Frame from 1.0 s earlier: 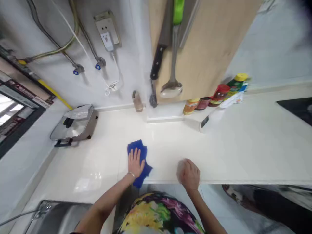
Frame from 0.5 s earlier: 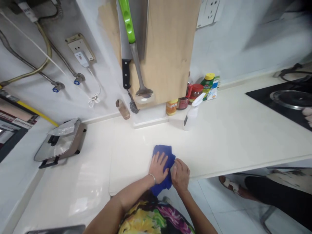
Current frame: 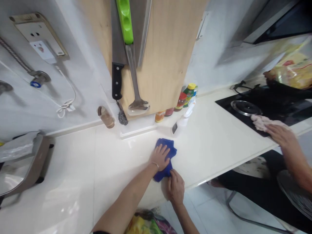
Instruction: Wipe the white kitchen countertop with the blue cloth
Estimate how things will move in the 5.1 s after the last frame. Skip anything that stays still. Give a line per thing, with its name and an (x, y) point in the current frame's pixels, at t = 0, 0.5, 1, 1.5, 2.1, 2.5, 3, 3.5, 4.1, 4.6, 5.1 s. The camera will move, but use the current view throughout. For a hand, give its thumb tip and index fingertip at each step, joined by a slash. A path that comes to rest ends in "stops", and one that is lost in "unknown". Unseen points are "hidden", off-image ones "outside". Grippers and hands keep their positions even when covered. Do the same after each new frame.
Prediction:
blue cloth: (164, 159) (138, 163) (111, 167) (111, 172) (116, 142) (112, 155) (102, 207) (102, 163) (98, 141) (73, 149) (66, 170)
right hand: (170, 179)/(170, 171) (170, 178)/(169, 171) (169, 181)/(169, 172) (159, 186)/(163, 175) stops

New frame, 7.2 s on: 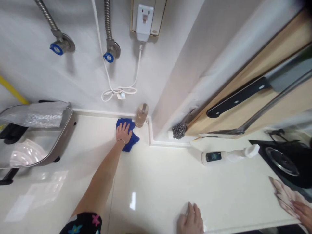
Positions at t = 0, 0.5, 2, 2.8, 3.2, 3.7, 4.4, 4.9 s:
blue cloth: (127, 134) (98, 135) (159, 210) (192, 174) (183, 168) (177, 181) (172, 194) (198, 204)
left hand: (131, 131)/(129, 124) (101, 132)/(96, 126) (162, 208)/(163, 190) (196, 174)/(196, 163) (186, 167)/(185, 157) (135, 203)/(141, 196) (103, 204)/(104, 197) (103, 202)/(103, 196)
right hand: (183, 214)/(191, 202) (184, 216)/(194, 204) (184, 219)/(186, 205) (204, 215)/(201, 207) (204, 214)/(202, 207) (194, 206)/(194, 194) (167, 194)/(168, 179) (193, 201)/(193, 187)

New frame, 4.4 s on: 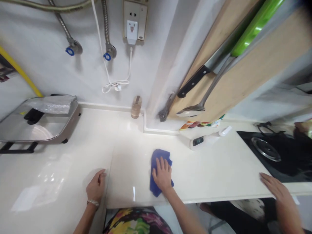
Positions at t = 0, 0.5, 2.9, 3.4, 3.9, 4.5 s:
blue cloth: (161, 172) (183, 179) (178, 178) (178, 178) (178, 178) (193, 179)
white spray bottle: (209, 138) (209, 138) (207, 133) (203, 128) (206, 127) (206, 127)
right hand: (156, 170)/(157, 159) (178, 177)/(178, 166) (193, 139)/(198, 142) (190, 133)/(196, 138) (187, 144)/(192, 142) (196, 171)/(198, 164)

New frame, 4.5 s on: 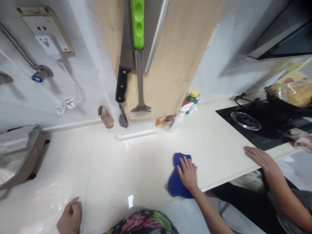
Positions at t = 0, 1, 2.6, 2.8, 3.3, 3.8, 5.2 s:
blue cloth: (180, 175) (162, 152) (219, 169) (201, 167) (137, 161) (126, 190) (90, 218)
left hand: (76, 203)/(77, 200) (75, 203)/(76, 201) (77, 203)/(78, 198) (77, 202)/(79, 198) (76, 206)/(80, 201) (76, 208)/(80, 203) outside
right hand: (179, 167)/(181, 158) (159, 146)/(161, 138) (219, 162)/(228, 159) (198, 159)/(208, 155) (133, 155)/(138, 146) (118, 190)/(113, 178) (71, 233)/(60, 223)

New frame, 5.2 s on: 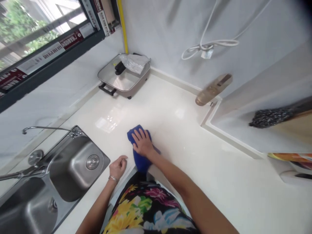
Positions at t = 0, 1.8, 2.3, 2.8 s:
blue cloth: (142, 147) (177, 115) (153, 103) (130, 133)
right hand: (135, 145)/(132, 134) (175, 107)/(182, 101) (149, 97)/(154, 91) (122, 130)/(118, 122)

